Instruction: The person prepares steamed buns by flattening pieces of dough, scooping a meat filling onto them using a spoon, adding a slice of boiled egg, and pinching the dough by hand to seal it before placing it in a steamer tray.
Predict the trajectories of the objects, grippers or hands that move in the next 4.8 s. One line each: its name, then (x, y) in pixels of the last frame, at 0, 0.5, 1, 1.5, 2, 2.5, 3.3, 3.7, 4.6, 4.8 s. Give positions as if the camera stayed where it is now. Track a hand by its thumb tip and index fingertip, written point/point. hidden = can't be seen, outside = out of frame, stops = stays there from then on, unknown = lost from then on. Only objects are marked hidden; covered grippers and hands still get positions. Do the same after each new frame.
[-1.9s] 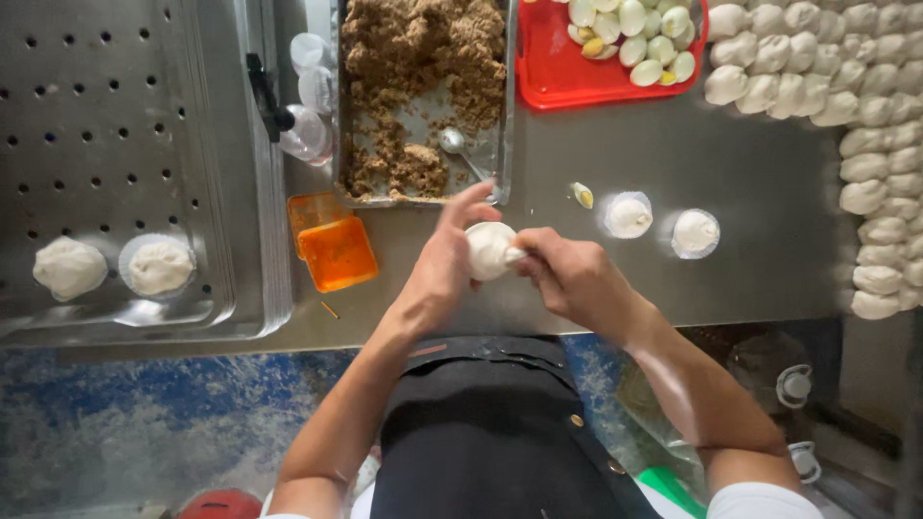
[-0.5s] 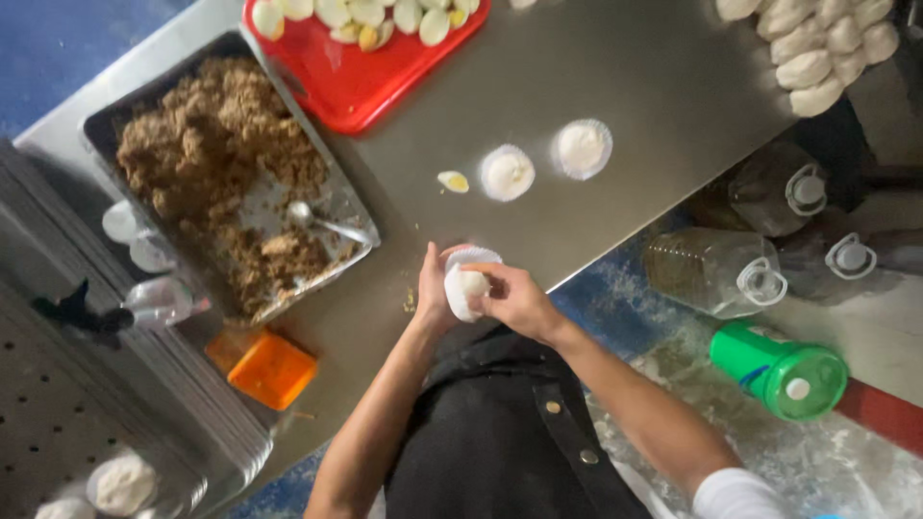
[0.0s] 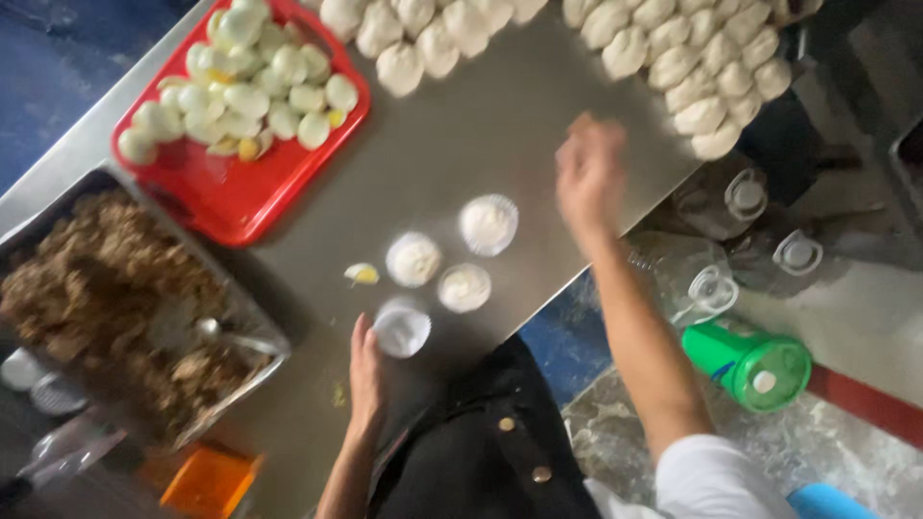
white dough bun: hidden (559, 167) (285, 421) (258, 485) outside (255, 462) (231, 410) (177, 384) (227, 413) (188, 406)
metal spoon: (231, 337) (231, 337) (231, 337) (231, 337) (209, 323) (188, 302) (219, 359) (149, 405) (203, 402) (152, 446)
left hand: (370, 333)/(363, 315) (362, 319)/(357, 293) (213, 379)/(265, 288) (169, 463)/(189, 387) outside/(221, 515) (248, 469)/(248, 442) (216, 417)/(225, 397) (148, 402)/(152, 373) (192, 425)/(200, 400) (158, 425)/(167, 396)
right hand: (572, 153)/(579, 135) (579, 167)/(586, 156) (254, 425)/(230, 354) (252, 478)/(230, 446) (232, 326)/(230, 314) (219, 302)/(230, 297) (237, 347)/(237, 342) (226, 385)/(187, 384) (248, 366)/(234, 362) (249, 413)/(212, 410)

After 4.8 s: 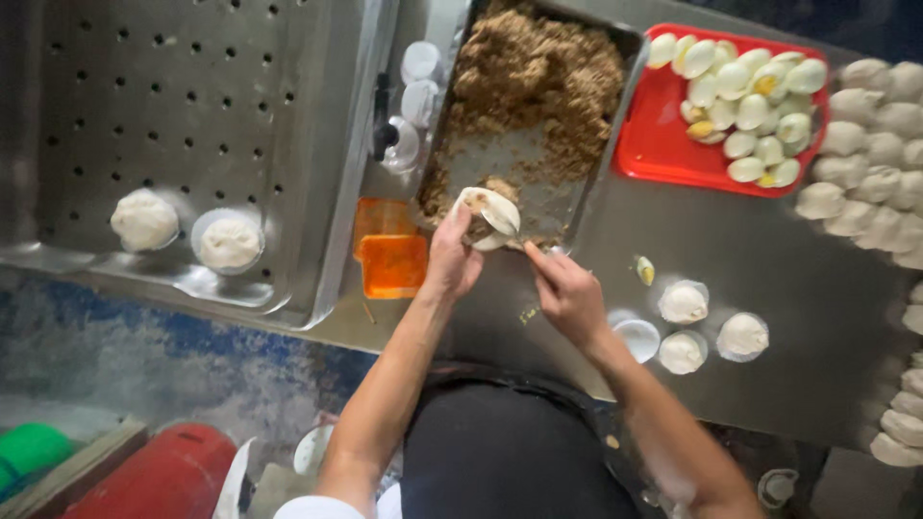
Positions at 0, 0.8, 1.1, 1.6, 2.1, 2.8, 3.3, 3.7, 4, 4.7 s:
white dough bun: (487, 218) (525, 265) (565, 276) (584, 278) (594, 294) (599, 288) (607, 309) (596, 300) (597, 288) (606, 284)
metal spoon: (509, 231) (539, 174) stops
boiled egg slice: (645, 270) (655, 264) (646, 269) (582, 278) (595, 298) (599, 291) hidden hidden hidden hidden
left hand: (462, 207)/(481, 195) (513, 246)/(523, 234) (552, 254)/(567, 248) (582, 276)/(582, 252) (586, 288)/(593, 261) (606, 307)/(607, 262) (610, 316)/(620, 286) (588, 321)/(599, 249) (590, 288)/(596, 259) (603, 290)/(597, 240)
right hand: (538, 273)/(529, 246) (653, 259)/(665, 244) (644, 266)/(656, 259) (610, 300)/(614, 284) (632, 300)/(633, 286) (624, 310)/(630, 295) (623, 325)/(635, 314) (606, 328)/(613, 305) (604, 318)/(631, 284) (602, 312)/(612, 295)

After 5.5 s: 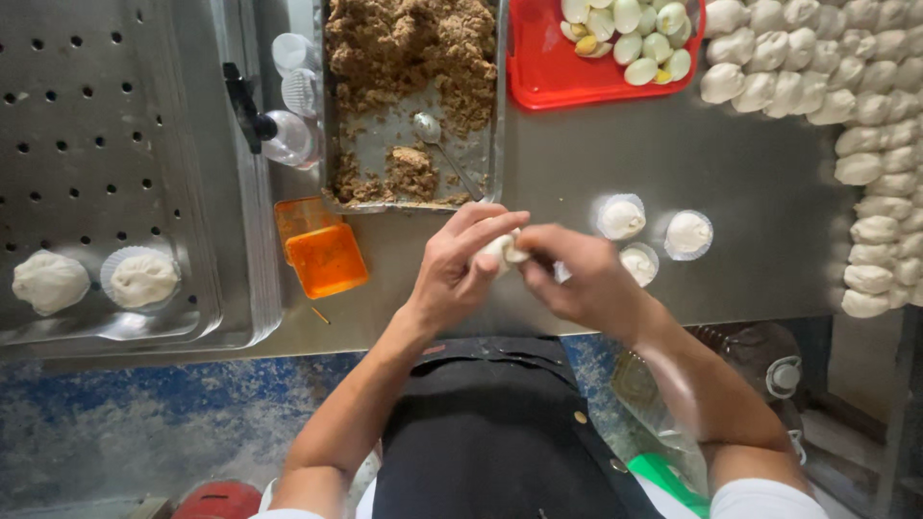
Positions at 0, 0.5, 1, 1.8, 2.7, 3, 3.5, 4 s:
white dough bun: (502, 251) (502, 246) (515, 266) (521, 270) (655, 218) (698, 174) (691, 171) (691, 171)
white dough bun: hidden hidden hidden hidden hidden hidden (821, 170) (578, 211)
stack of white paper liners: (602, 262) (602, 262) (602, 262) (602, 262) (573, 261) (580, 266) stops
left hand: (495, 262)/(519, 217) (466, 230)/(513, 220) (505, 249)/(530, 225) (517, 259)/(515, 220) (554, 231)/(564, 236) (557, 251)/(547, 235) (597, 204)/(591, 188) (555, 157)/(595, 130)
right hand: (523, 267)/(517, 244) (524, 252)/(530, 228) (531, 277)/(532, 266) (527, 306)/(533, 257) (650, 230)/(686, 205) (722, 163)/(763, 147) (827, 187)/(846, 183) (601, 195)/(614, 124)

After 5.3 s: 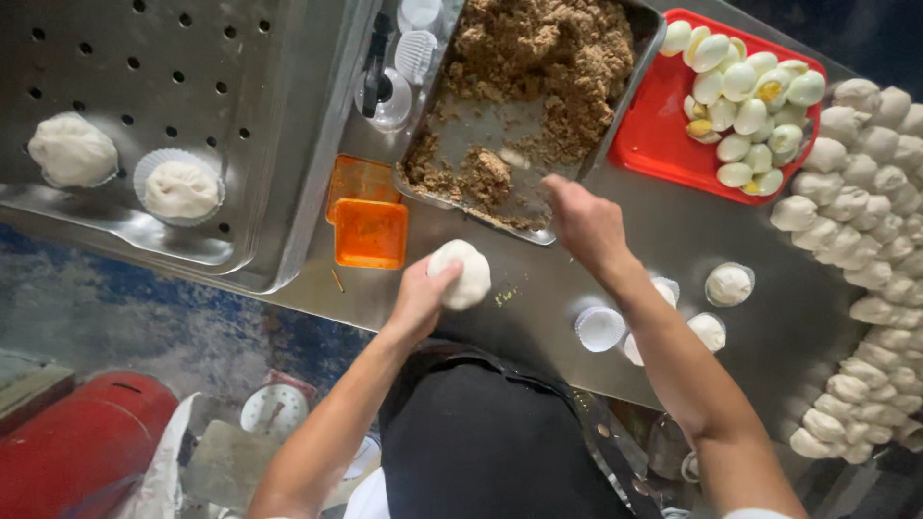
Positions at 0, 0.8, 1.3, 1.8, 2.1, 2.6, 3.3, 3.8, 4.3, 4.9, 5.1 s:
white dough bun: (460, 274) (488, 236) (474, 188) (471, 252) (495, 226) (496, 217) (515, 234) (504, 258) (493, 303) (519, 304) (530, 309)
metal spoon: (528, 166) (522, 223) (552, 194) (515, 225) (514, 235) (531, 215) (547, 178) stops
boiled egg piece: hidden hidden hidden hidden hidden hidden hidden (572, 295) (539, 308) (562, 325) (556, 317)
left hand: (456, 265)/(463, 256) (470, 216)/(489, 212) (461, 171)/(472, 158) (466, 236)/(472, 227) (477, 212)/(496, 200) (502, 212)/(496, 191) (521, 228)/(515, 210) (513, 254)/(509, 236) (506, 303)/(505, 285) (528, 295)/(533, 288) (537, 299)/(546, 288)
right hand: (554, 199)/(551, 188) (550, 233)/(536, 215) (577, 244)/(575, 216) (543, 240)/(534, 229) (550, 257)/(537, 232) (563, 267)/(563, 238) (755, 129)/(786, 119) (563, 303)/(569, 282) (537, 311)/(543, 297) (561, 326)/(569, 307) (551, 324)/(566, 313)

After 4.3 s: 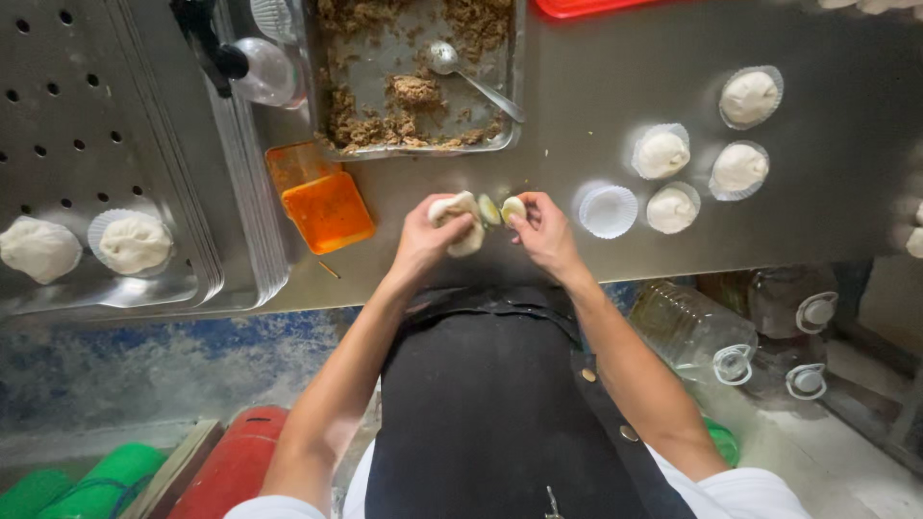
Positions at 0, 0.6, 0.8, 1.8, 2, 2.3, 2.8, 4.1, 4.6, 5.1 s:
white dough bun: (457, 223) (482, 214) (485, 213) (451, 221) (431, 220) (417, 213) (410, 181) (464, 192) (468, 207) (461, 193)
boiled egg piece: (513, 211) (526, 216) (503, 209) (463, 230) (444, 229) (432, 220) (424, 185) hidden hidden hidden
left hand: (468, 218)/(463, 201) (484, 200)/(491, 191) (482, 199)/(496, 185) (453, 223)/(460, 193) (434, 222)/(438, 192) (417, 211)/(421, 181) (410, 169)/(420, 140) (475, 196)/(473, 154) (467, 208)/(484, 159) (433, 189)/(443, 143)
right hand: (511, 214)/(515, 197) (525, 217)/(528, 194) (500, 218)/(511, 200) (504, 84)/(498, 63) (493, 60)/(473, 42) (478, 54)/(481, 47) (427, 180)/(411, 161) (493, 201)/(489, 185) (481, 220)/(488, 207) (493, 205)/(494, 193)

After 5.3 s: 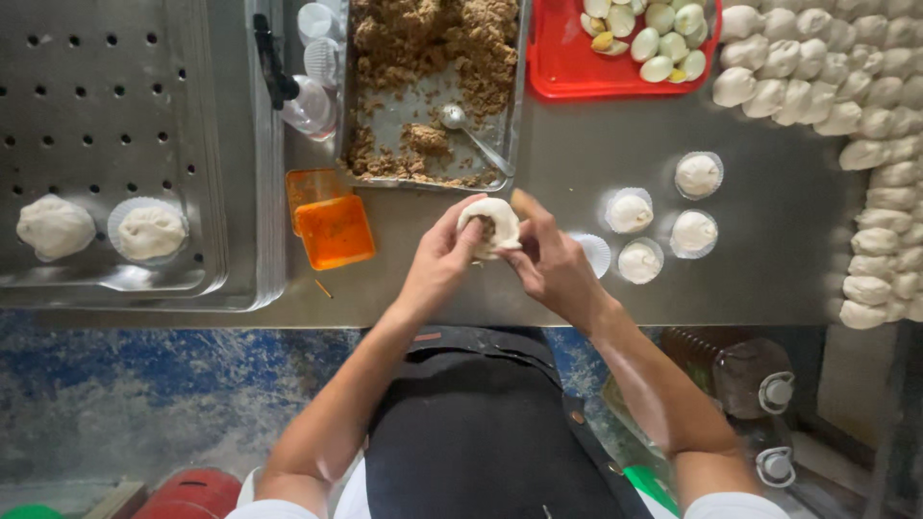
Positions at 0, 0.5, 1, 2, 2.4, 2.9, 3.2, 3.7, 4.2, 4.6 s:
white dough bun: (489, 228) (505, 224) (490, 231) (494, 247) (501, 249) (507, 273) (503, 281) (564, 258) (613, 186) (601, 149)
stack of white paper liners: (593, 255) (593, 255) (593, 255) (593, 255) (593, 255) (593, 255) (593, 255) (593, 255) (582, 251) (562, 256)
left hand: (477, 224)/(488, 199) (492, 236)/(498, 203) (524, 276)/(485, 193) (501, 231)/(511, 227) (502, 224)/(513, 211) (494, 207)/(540, 240) (511, 228)/(528, 255) (522, 236)/(517, 243) (542, 217)/(548, 221) (540, 226)/(531, 223)
right hand: (503, 251)/(519, 207) (503, 244)/(510, 228) (521, 239)/(527, 221) (513, 260)/(514, 242) (515, 263)/(523, 247) (522, 302)/(534, 248) (516, 314)/(549, 253) (566, 274)/(586, 244) (621, 201)/(664, 171) (727, 143)/(761, 121)

